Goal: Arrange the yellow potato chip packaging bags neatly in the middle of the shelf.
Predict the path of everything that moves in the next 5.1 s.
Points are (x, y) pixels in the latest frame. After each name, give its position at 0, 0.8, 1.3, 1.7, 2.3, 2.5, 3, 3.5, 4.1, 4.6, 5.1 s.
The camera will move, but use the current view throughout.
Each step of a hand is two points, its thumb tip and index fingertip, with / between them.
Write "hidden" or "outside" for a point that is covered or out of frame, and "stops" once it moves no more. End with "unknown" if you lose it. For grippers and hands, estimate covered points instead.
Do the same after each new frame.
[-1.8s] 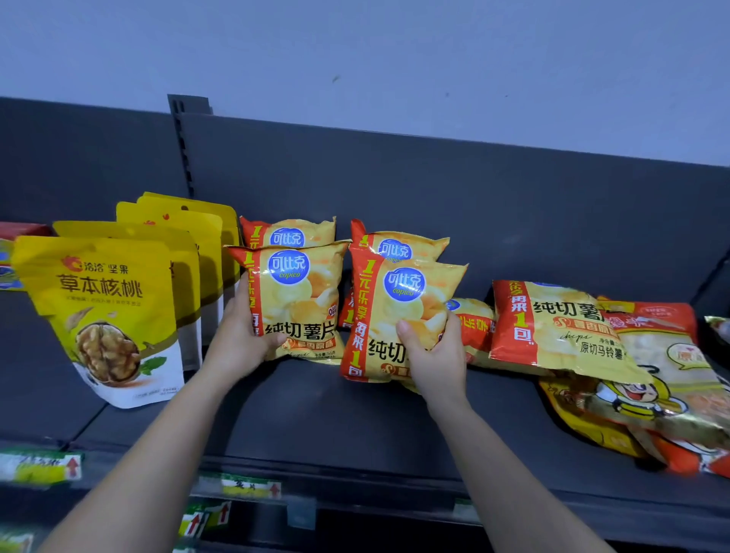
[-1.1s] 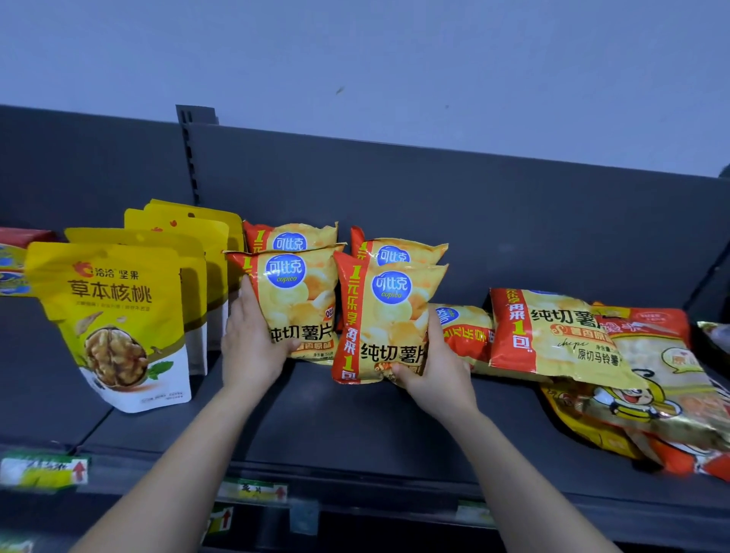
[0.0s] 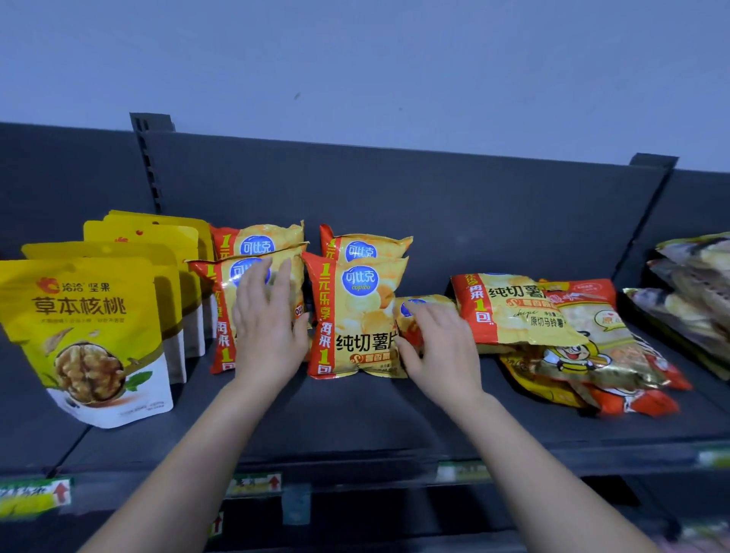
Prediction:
yellow potato chip bag: (253, 306) (250, 260) stops
yellow potato chip bag: (431, 317) (433, 318) (478, 311) (476, 301) (429, 307) (434, 291) (419, 250) (293, 318) (244, 351) (260, 337) (251, 336)
yellow potato chip bag: (511, 311) (513, 304) (572, 256) (540, 270) (518, 291) (522, 295) (539, 256) (445, 303) (369, 357) (368, 362) (360, 351)
left hand: (300, 317)/(284, 266) (449, 327)/(451, 304) (479, 280)/(485, 279) (501, 285)/(492, 264) (469, 304)/(416, 289) (477, 307)/(422, 282) (483, 285)/(435, 238) (347, 375)/(285, 311) (226, 384)/(198, 326) (256, 381)/(212, 301) (250, 387)/(200, 308)
right hand: (397, 341)/(407, 310) (524, 297)/(537, 285) (596, 261)/(597, 257) (565, 274)/(566, 268) (527, 278)/(545, 278) (530, 282)/(544, 284) (554, 277)/(560, 244) (464, 329)/(479, 287) (381, 381)/(399, 346) (367, 403)/(391, 358) (356, 389)/(384, 346)

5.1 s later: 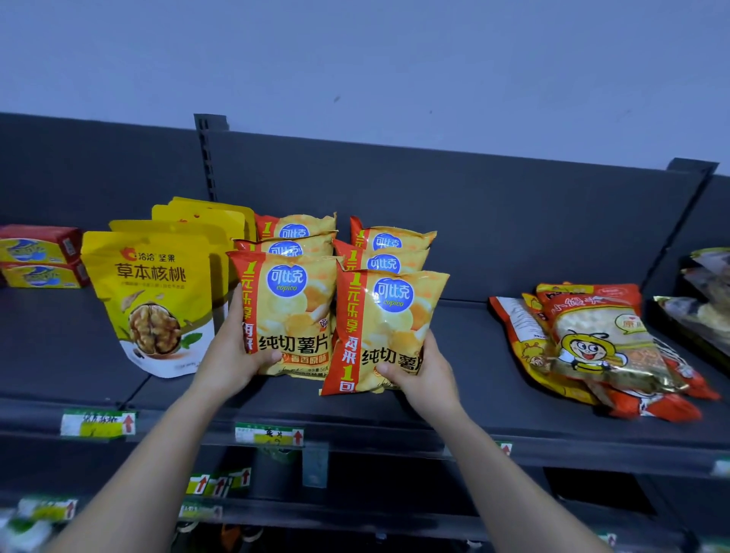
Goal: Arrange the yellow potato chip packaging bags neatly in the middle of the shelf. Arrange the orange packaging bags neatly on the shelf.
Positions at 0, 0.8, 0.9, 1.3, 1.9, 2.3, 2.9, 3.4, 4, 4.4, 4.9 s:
yellow potato chip bag: (286, 315) (288, 312) (290, 312) (293, 317) (313, 309) stops
yellow potato chip bag: (382, 332) (386, 331) (388, 333) (397, 333) stops
orange snack bag with bee cartoon: (600, 336) (600, 336) (600, 336) (600, 336) (600, 336) (612, 334) (593, 312) (573, 327) (553, 260) (498, 277) (515, 322)
orange snack bag with cow cartoon: (679, 369) (679, 369) (679, 369) (679, 369) (679, 369) (679, 369) (679, 369) (624, 348) (654, 250) (576, 267) (559, 295)
left hand: (284, 353)/(247, 281) (274, 368)/(236, 301) (275, 372)/(241, 304) (337, 366)/(320, 301) (518, 402)/(530, 337) (564, 340)/(578, 312) (585, 307)/(566, 309) (577, 297)/(564, 311) (558, 264)/(544, 243) (519, 278)/(504, 263) (532, 235)/(505, 228)
right hand: (376, 363)/(404, 329) (390, 372)/(416, 342) (395, 374)/(423, 338) (450, 403)/(463, 356) (625, 390)/(619, 354) (635, 333)/(655, 338) (622, 299)/(648, 326) (638, 329)/(653, 337) (662, 257)/(674, 256) (594, 275)/(597, 267) (573, 307)/(576, 283)

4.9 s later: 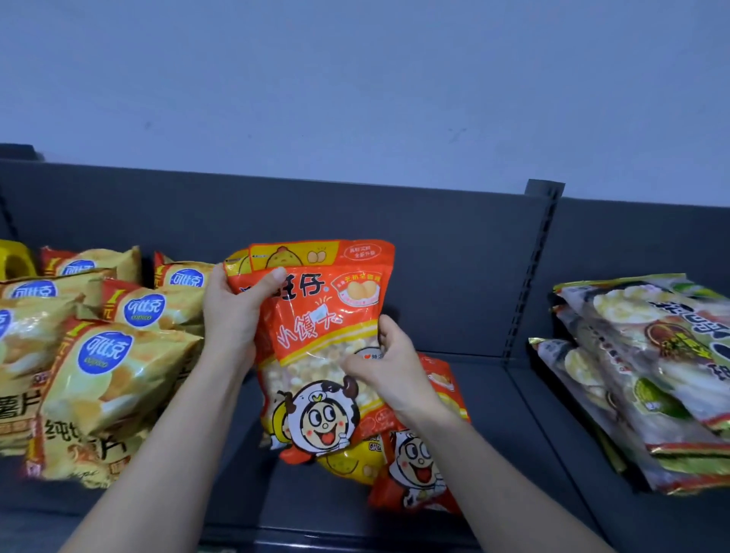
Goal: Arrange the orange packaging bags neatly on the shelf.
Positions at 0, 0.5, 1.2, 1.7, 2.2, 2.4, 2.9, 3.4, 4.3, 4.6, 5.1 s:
orange snack bag with bee cartoon: (267, 382) (252, 414) hidden hidden hidden hidden hidden hidden hidden hidden hidden
orange snack bag with cow cartoon: (322, 348) (299, 355) (278, 391) (273, 394) (274, 393) (276, 387) (273, 388) (259, 407) (262, 409) (266, 411) (308, 385)
orange snack bag with cow cartoon: (420, 439) (420, 439) (418, 428) (384, 297) (321, 296) (327, 295) (317, 278) (309, 286) (301, 269) (314, 286) (365, 277)
orange snack bag with bee cartoon: (354, 456) (354, 456) (354, 456) (354, 456) (354, 456) (354, 456) (377, 420) (388, 409) (416, 331) (409, 323) (373, 279)
left hand: (287, 273)/(260, 266) (280, 278)/(276, 278) (288, 287)/(286, 285) (278, 293)/(284, 291) (284, 295)/(283, 289) (283, 289)/(281, 286) (278, 289)/(277, 285) (265, 297)/(262, 292) (260, 288)/(252, 280) (279, 300)/(275, 295) (329, 285)/(327, 282)
right hand: (340, 363)/(348, 332) (306, 382)/(312, 340) (403, 374)/(427, 384) (406, 234)/(415, 236) (327, 281)/(335, 272) (334, 286)/(336, 271) (364, 356)/(371, 355) (382, 380)/(409, 370) (441, 286)/(434, 288) (419, 256)/(411, 257) (377, 256)/(396, 226)

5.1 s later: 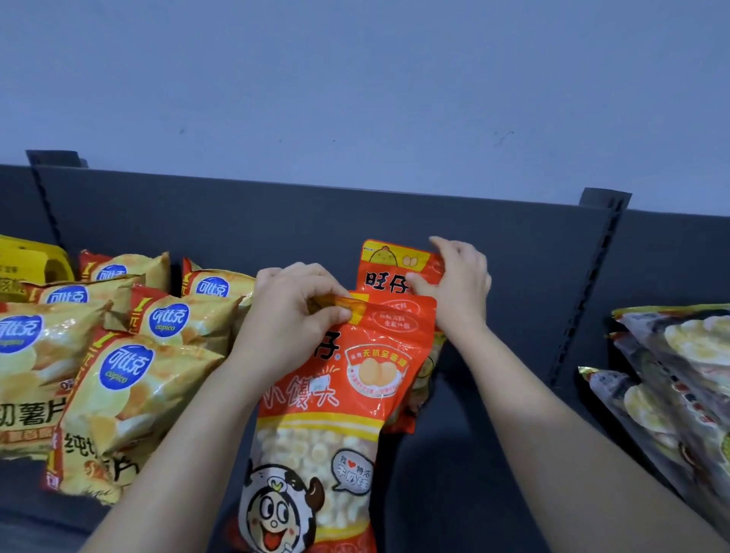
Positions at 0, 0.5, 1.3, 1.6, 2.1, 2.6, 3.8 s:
orange snack bag with bee cartoon: hidden (426, 272) (406, 302) (420, 309) (410, 302) stops
orange snack bag with cow cartoon: (328, 422) (386, 391) (386, 441) (393, 445) (390, 437) (391, 446) (382, 400)
orange snack bag with cow cartoon: (397, 303) (426, 268) (407, 270) (415, 268) (407, 266) stops
orange snack bag with bee cartoon: (405, 302) (426, 257) (402, 250) stops
left hand: (355, 307)/(354, 304) (387, 282)/(391, 278) (363, 320)/(369, 314) (354, 305)/(388, 329) (341, 307)/(381, 338) (352, 363)/(340, 384) (370, 475)/(362, 382)
right hand: (409, 271)/(431, 238) (485, 263)/(461, 274) (465, 310)/(435, 318) (499, 322)/(453, 324) (477, 308)/(424, 322) (449, 335)/(448, 368) (385, 439)/(412, 380)

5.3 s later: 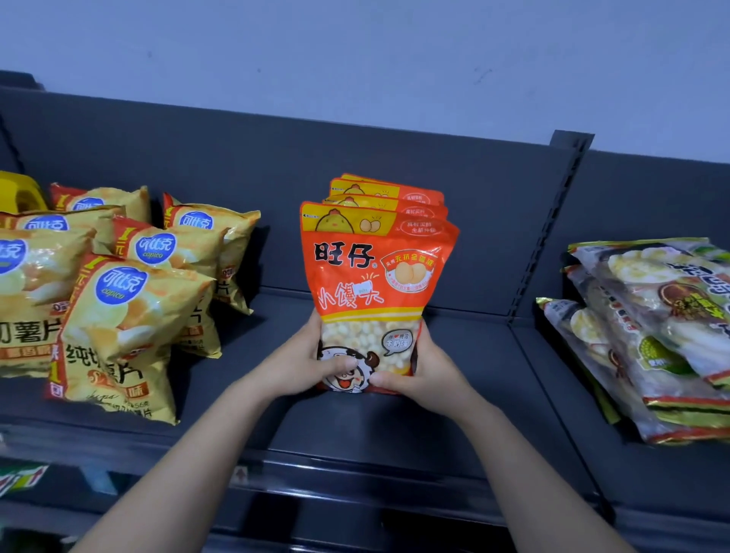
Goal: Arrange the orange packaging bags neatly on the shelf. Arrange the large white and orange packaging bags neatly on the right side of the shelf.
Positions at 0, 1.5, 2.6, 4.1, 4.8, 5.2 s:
orange snack bag with cow cartoon: (371, 299) (374, 300) (346, 300) (345, 313) stops
large white rice cracker bag: (667, 291) (667, 291) (667, 291) (667, 291) (653, 299) (632, 273)
left hand: (356, 363)/(349, 310) (349, 354)/(333, 290) (325, 352)/(330, 294) (507, 400)/(520, 351) (653, 324)/(679, 275) (658, 244)/(641, 251)
right hand: (369, 383)/(390, 312) (369, 353)/(397, 297) (346, 341)/(359, 304) (648, 446)/(624, 396) outside outside

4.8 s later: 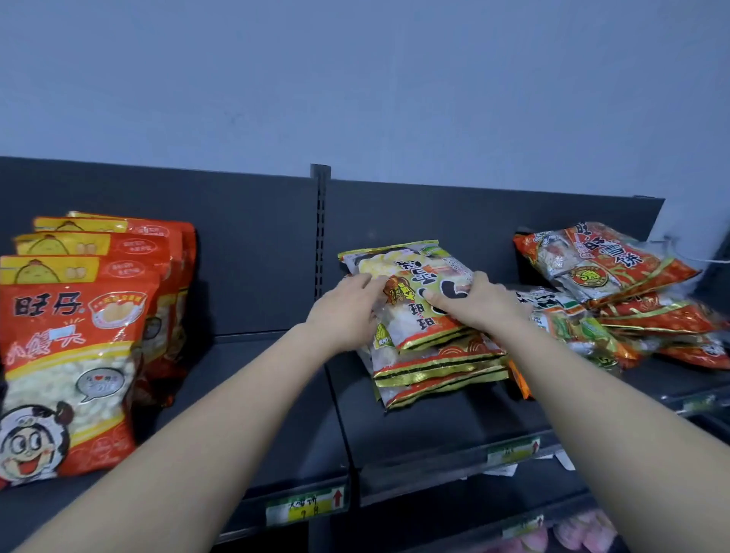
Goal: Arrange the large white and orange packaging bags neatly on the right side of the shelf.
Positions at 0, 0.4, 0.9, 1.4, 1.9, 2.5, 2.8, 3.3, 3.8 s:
large white rice cracker bag: (413, 292) (390, 275) (318, 214) (285, 267) (281, 293) (281, 300) (277, 297) (246, 279) (284, 236)
large white rice cracker bag: (424, 351) (424, 351) (424, 351) (424, 351) (424, 351) (397, 334) (391, 334) (351, 283) (287, 319)
large white rice cracker bag: (433, 379) (433, 379) (433, 379) (433, 379) (433, 379) (433, 379) (433, 379) (433, 379) (410, 347)
left hand: (374, 313)/(388, 271) (358, 249)/(355, 257) (329, 263)/(316, 239) (258, 255)/(225, 216) (258, 311)/(233, 296) (282, 336)/(229, 294) (278, 332)/(227, 295) (263, 281)/(259, 288) (257, 319)/(221, 302)
right hand: (423, 290)/(473, 285) (412, 249)/(441, 245) (357, 253)/(368, 258) (320, 284)/(344, 253) (352, 266)/(371, 261) (399, 289)/(431, 293) (422, 274)/(430, 276) (401, 228)/(414, 235) (398, 288)/(426, 284)

